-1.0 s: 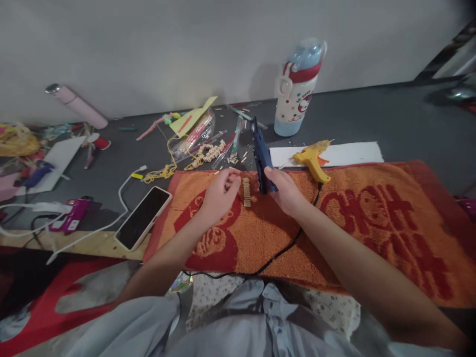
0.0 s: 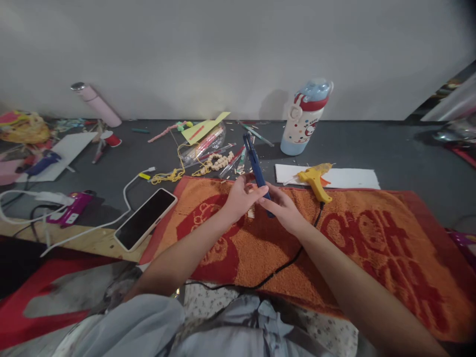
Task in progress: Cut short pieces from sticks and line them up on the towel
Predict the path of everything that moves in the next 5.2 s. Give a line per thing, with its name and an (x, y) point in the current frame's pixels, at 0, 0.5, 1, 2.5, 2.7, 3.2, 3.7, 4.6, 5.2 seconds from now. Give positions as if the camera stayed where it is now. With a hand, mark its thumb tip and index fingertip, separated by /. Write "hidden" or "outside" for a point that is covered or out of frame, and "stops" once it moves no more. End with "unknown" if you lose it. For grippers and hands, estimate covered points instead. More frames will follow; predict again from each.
dark blue cutter: (256, 169) (253, 168) (252, 168) (274, 173) (278, 172) (278, 167) (278, 163) (275, 167) (275, 172)
thin wooden stick: hidden hidden hidden hidden hidden hidden hidden (261, 130) (247, 208)
left hand: (268, 187)/(259, 176) (268, 190)/(257, 176) (267, 190)/(258, 179) (253, 188)/(259, 190) (254, 172)/(258, 172) (252, 143)/(252, 144) (248, 131)/(248, 133) (261, 134)/(256, 138) (252, 206)/(247, 208)
right hand: (257, 198)/(253, 184) (257, 200)/(256, 191) (258, 200)/(256, 192) (285, 176)/(271, 181) (286, 175)/(272, 180) (284, 173)/(274, 175) (285, 172)/(275, 174) (284, 174)/(272, 178) (286, 175)/(270, 183)

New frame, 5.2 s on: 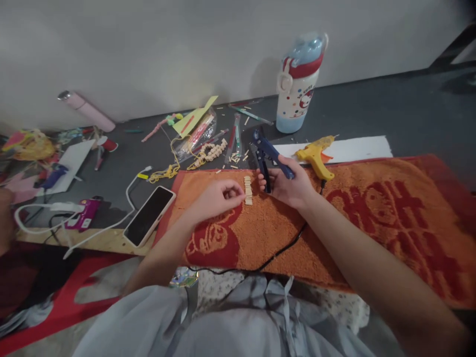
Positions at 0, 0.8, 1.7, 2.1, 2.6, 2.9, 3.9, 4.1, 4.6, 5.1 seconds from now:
dark blue cutter: (266, 155) (267, 155) (267, 154) (267, 153) (267, 154) (266, 153) (257, 153) (259, 148) (259, 139) (258, 142)
thin wooden stick: (240, 196) (247, 206) (247, 206) (247, 205) (248, 205) (248, 206) (225, 163) (233, 174) (241, 182) (243, 181)
left hand: (245, 194)/(240, 196) (246, 210)/(245, 208) (245, 208)/(243, 202) (245, 211)/(244, 204) (244, 209)/(243, 204) (244, 208)/(244, 206) (225, 168)/(223, 173) (230, 178)/(230, 178) (236, 186)/(236, 187) (239, 185)/(240, 182)
right hand: (278, 156)/(262, 167) (280, 153)/(263, 167) (281, 153)/(263, 166) (282, 152)/(264, 167) (282, 153)/(263, 168) (281, 152)/(262, 166) (272, 162)/(259, 174) (277, 161)/(256, 172) (277, 167)/(259, 172) (277, 166)/(256, 174)

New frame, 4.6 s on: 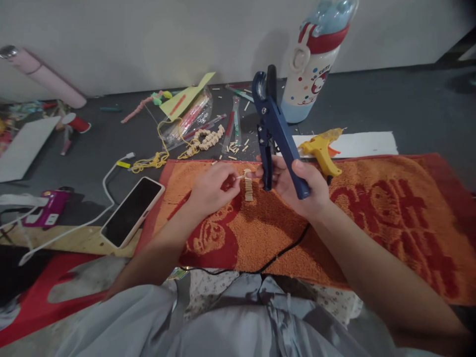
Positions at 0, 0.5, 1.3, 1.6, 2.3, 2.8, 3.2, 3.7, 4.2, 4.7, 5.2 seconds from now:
dark blue cutter: (274, 124) (273, 128) (249, 165) (240, 176) (233, 174) (233, 174) (233, 171) (237, 167) (234, 174) stops
thin wooden stick: (242, 177) (245, 176) (210, 156) (205, 153) (204, 157) (204, 156) (202, 152) (203, 154) stops
left hand: (237, 181)/(236, 181) (241, 180)/(241, 176) (211, 155)/(211, 151) (206, 153)/(205, 153) (208, 155)/(206, 157) (209, 156)/(208, 158) (207, 154)/(203, 155) (214, 158)/(214, 161) (210, 160)/(210, 172) (207, 158)/(213, 168) (208, 159)/(212, 169)
right hand: (296, 161)/(268, 166) (296, 160)/(265, 169) (256, 187)/(255, 190) (247, 202)/(243, 185) (246, 204)/(242, 183) (246, 201)/(242, 184) (247, 197)/(242, 181) (249, 194)/(244, 187) (248, 200)/(244, 197) (250, 200)/(242, 193) (248, 200)/(241, 186)

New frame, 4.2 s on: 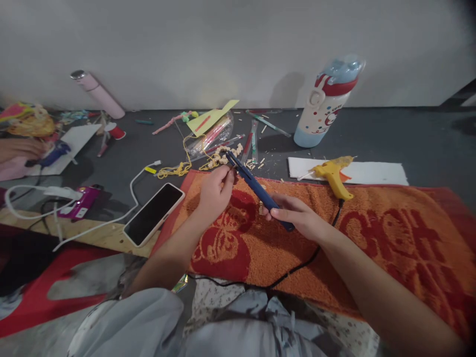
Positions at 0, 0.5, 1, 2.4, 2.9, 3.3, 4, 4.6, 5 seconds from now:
left hand: (235, 173)/(233, 183) (232, 171)/(236, 180) (233, 171)/(235, 181) (271, 199)/(265, 188) (268, 195)/(263, 188) (259, 187)/(257, 178) (234, 164)/(237, 166) (236, 165)/(236, 166) (234, 165)/(234, 169)
right hand: (269, 212)/(263, 209) (270, 212)/(260, 205) (268, 211)/(259, 199) (262, 209)/(254, 197) (261, 209)/(253, 196) (264, 208)/(255, 194) (263, 213)/(255, 202) (264, 213)/(255, 205) (263, 213)/(259, 197)

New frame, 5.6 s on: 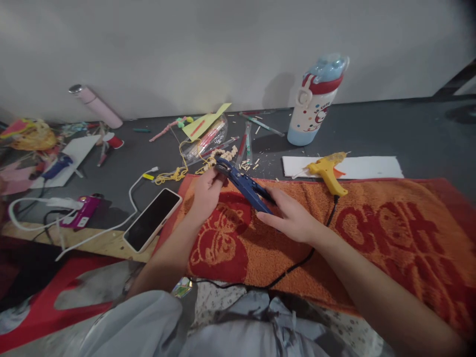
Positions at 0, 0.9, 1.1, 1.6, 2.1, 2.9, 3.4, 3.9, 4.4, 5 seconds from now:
right hand: (256, 215)/(257, 192) (260, 206)/(256, 193) (258, 209)/(257, 196) (258, 211)/(258, 195) (259, 212)/(255, 199) (259, 215)/(254, 202) (258, 212)/(256, 200) (257, 215)/(258, 196) (260, 212)/(258, 196) (261, 207)/(258, 196)

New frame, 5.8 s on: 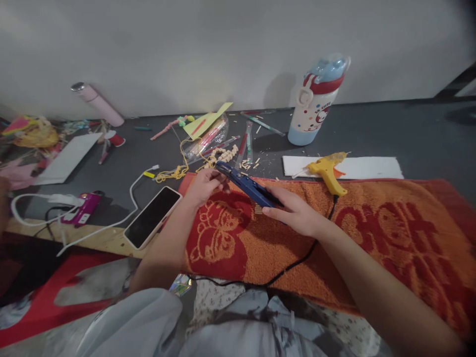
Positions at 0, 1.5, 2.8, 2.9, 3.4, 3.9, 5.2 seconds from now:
left hand: (231, 178)/(223, 185) (224, 189)/(218, 184) (255, 187)/(255, 185) (255, 186)/(255, 185) (230, 165)/(232, 167) (230, 167)/(231, 168) (223, 170)/(224, 179)
right hand: (261, 209)/(257, 196) (260, 210)/(257, 203) (258, 205)/(250, 195) (259, 204)/(252, 199) (263, 201)/(262, 210) (259, 206)/(253, 205) (264, 205)/(253, 205)

